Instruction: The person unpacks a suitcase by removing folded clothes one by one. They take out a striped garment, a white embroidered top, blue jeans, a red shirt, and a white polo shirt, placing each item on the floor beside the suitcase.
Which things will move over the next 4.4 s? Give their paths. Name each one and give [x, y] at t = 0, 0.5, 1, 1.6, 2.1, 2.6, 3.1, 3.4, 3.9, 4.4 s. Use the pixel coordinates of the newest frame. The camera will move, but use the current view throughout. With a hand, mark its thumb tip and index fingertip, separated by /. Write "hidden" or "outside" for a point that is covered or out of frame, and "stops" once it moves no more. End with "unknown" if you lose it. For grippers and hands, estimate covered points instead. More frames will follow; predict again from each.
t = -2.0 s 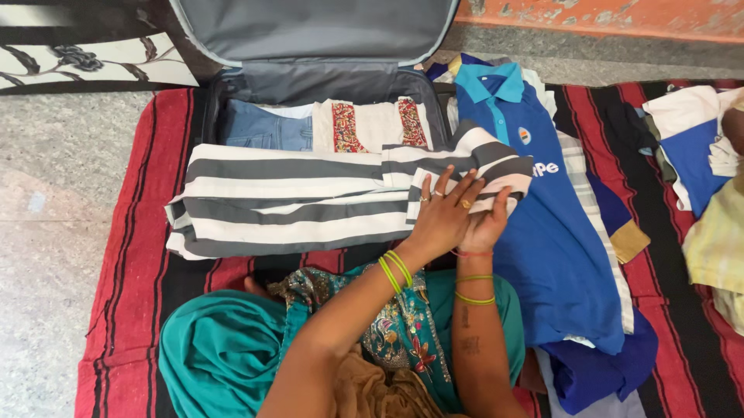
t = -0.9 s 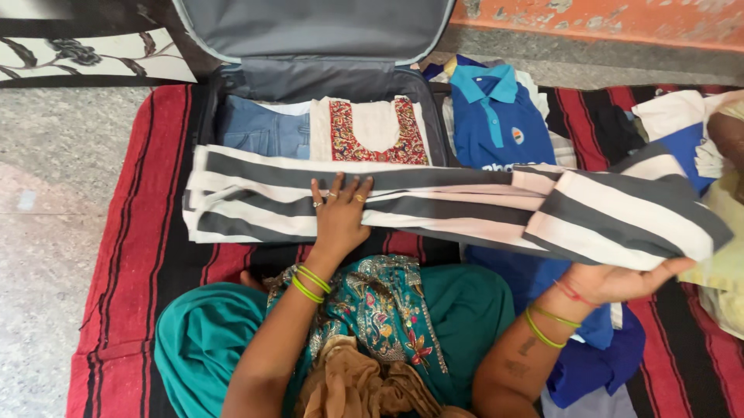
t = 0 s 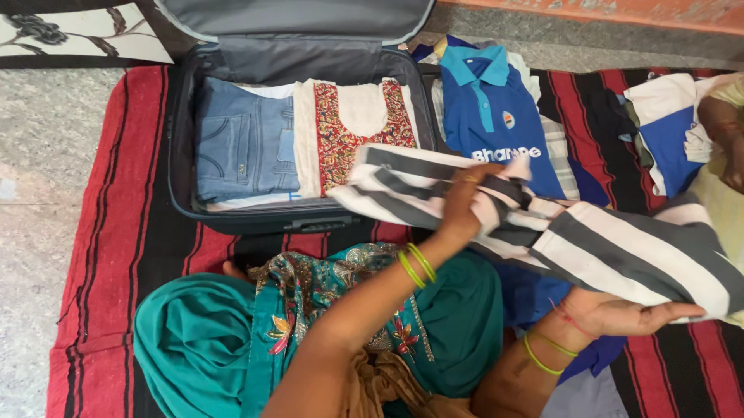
black and white striped garment: [558, 236] [663, 285] [641, 247] [481, 154] [494, 168] [518, 179] [501, 189] [506, 193] [504, 188] [517, 197]
left hand: [496, 199]/[498, 168] [586, 237]/[601, 236] [532, 287]/[545, 291] [499, 210]/[514, 221] [498, 207]/[513, 216] [531, 254]/[546, 259] [548, 307]/[546, 296] [550, 319]/[543, 312] [540, 296]/[535, 301] [538, 334]/[531, 333]
right hand: [703, 314]/[702, 257] [727, 339]/outside [715, 214]/[693, 209] [502, 97]/[503, 88] [565, 236]/[547, 236] [590, 280]/[587, 265] [575, 321]/[578, 313] [611, 309]/[621, 310] [552, 231]/[562, 229] [593, 231]/[601, 225]

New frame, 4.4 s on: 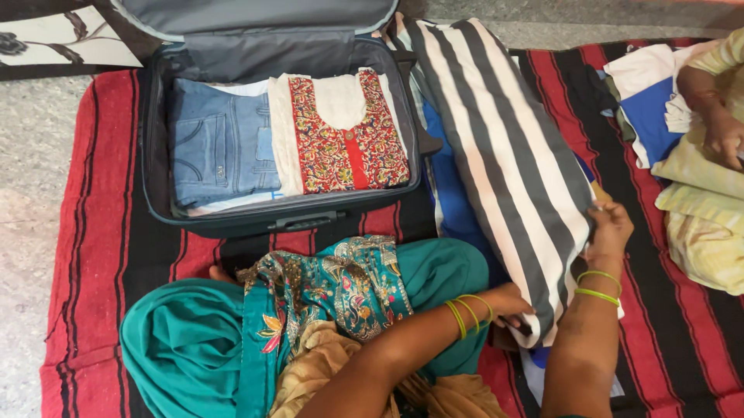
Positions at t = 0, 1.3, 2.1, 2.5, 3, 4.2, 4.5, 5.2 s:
white top with red embroidery: [338, 132] [338, 132] [338, 132] [330, 124] [327, 123] [235, 181] stops
left hand: [534, 313]/[528, 312] [518, 305]/[516, 308] [257, 172]/[264, 160] [252, 161]/[258, 149] [251, 160]/[254, 150] [170, 152]/[210, 132] [172, 150]/[210, 130] [182, 142]/[215, 124]
right hand: [586, 208]/[594, 201] [445, 230]/[448, 201] [328, 167]/[331, 160] [308, 182]/[300, 137] [306, 163]/[293, 140] [242, 199]/[246, 160] [173, 197]/[200, 130] [225, 141]/[246, 106]

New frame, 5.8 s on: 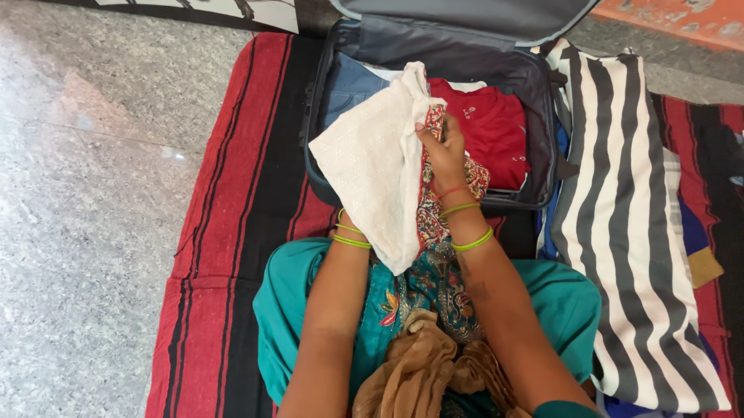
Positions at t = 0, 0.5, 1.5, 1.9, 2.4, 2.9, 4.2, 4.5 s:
white top with red embroidery: [393, 168] [408, 161] [457, 194] [447, 190] [444, 191] [446, 195] [405, 174] [393, 177]
left hand: [366, 129]/[392, 118] [373, 135]/[396, 126] [352, 151]/[367, 146] [345, 147]/[365, 146] [350, 158]/[363, 135] [350, 159]/[349, 136] [347, 144]/[351, 135] [288, 132]/[301, 117]
right hand: [421, 131]/[426, 120] [490, 128]/[500, 109] [650, 211]/[629, 180] [570, 200]/[580, 192] [451, 223]/[452, 220] [446, 220]/[453, 193] [481, 230]/[474, 216] [455, 254]/[442, 246]

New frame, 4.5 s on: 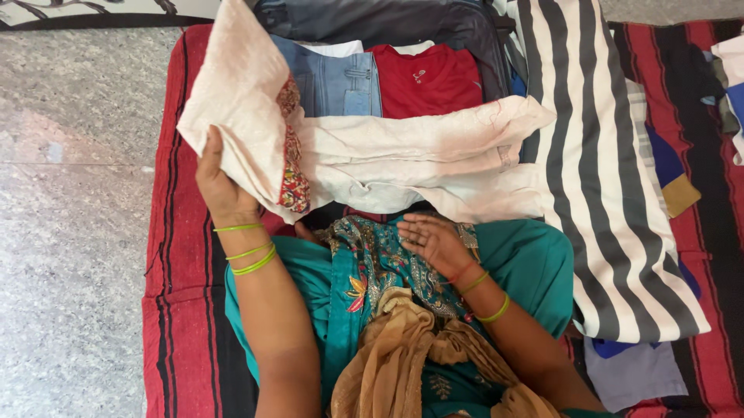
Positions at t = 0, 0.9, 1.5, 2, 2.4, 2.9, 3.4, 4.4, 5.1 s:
left hand: [211, 130]/[225, 110] [164, 145]/[177, 116] [166, 148]/[177, 119] [163, 150]/[174, 120] [155, 155]/[167, 121] stops
right hand: [422, 223]/[408, 217] [445, 202]/[469, 178] [505, 194]/[512, 177] [494, 204]/[496, 186] [529, 170]/[525, 162] [524, 175]/[523, 168] [441, 226]/[451, 218] [468, 167]/[482, 158] [459, 133]/[466, 137]

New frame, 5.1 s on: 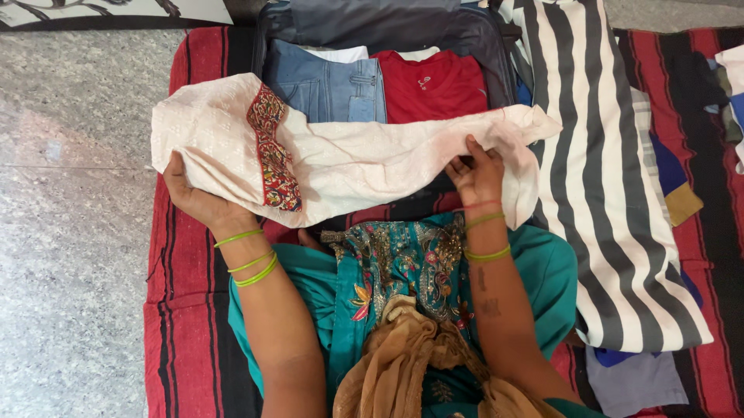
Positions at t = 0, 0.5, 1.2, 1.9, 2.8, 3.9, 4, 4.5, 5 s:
white top with red embroidery: [346, 163] [347, 164] [349, 162] [391, 145] [638, 223] [712, 195] [675, 177] [604, 140] [608, 135]
left hand: [173, 158]/[183, 127] [186, 158]/[190, 133] [203, 153]/[131, 154] [251, 158]/[221, 120] [508, 216]/[524, 189] [621, 313]/[628, 308] [621, 287]/[632, 290] [607, 248]/[624, 255] [599, 270]/[609, 275]
right hand: [471, 139]/[477, 143] [464, 134]/[461, 134] [468, 115]/[455, 122] [562, 126]/[540, 106] outside [669, 64]/[664, 67] [629, 42]/[635, 43] [602, 93]/[606, 84] [563, 108]/[564, 104]

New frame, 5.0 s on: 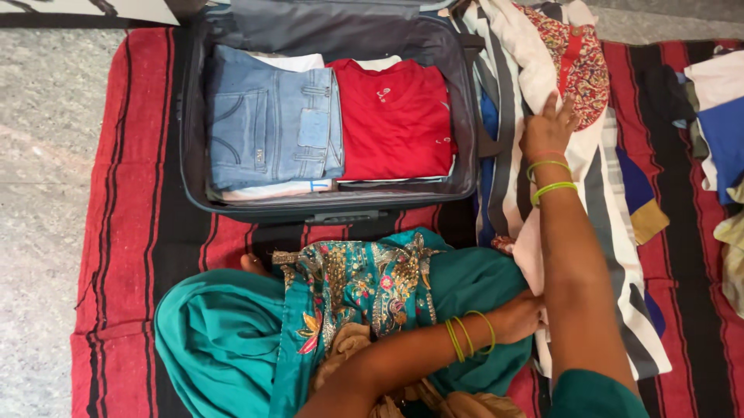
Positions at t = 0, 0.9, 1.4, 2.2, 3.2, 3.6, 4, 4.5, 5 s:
white top with red embroidery: [570, 157] [555, 169] [552, 172] [554, 174] [576, 188] [571, 190] [572, 192] [581, 193] [580, 190]
left hand: [556, 295]/[566, 300] [564, 289]/[581, 294] [551, 273]/[577, 274] [557, 283]/[580, 274] [584, 343]/[572, 331] [576, 331]/[572, 294] [461, 202]/[467, 192] [426, 171]/[431, 164] [424, 170]/[428, 163]
right hand: [528, 125]/[529, 121] [581, 182]/[595, 181] [654, 267]/[641, 283] [627, 282]/[616, 260] [638, 325]/[656, 312] [554, 319]/[561, 298] [608, 245]/[611, 239] [491, 98]/[512, 72] [504, 50]/[501, 53]

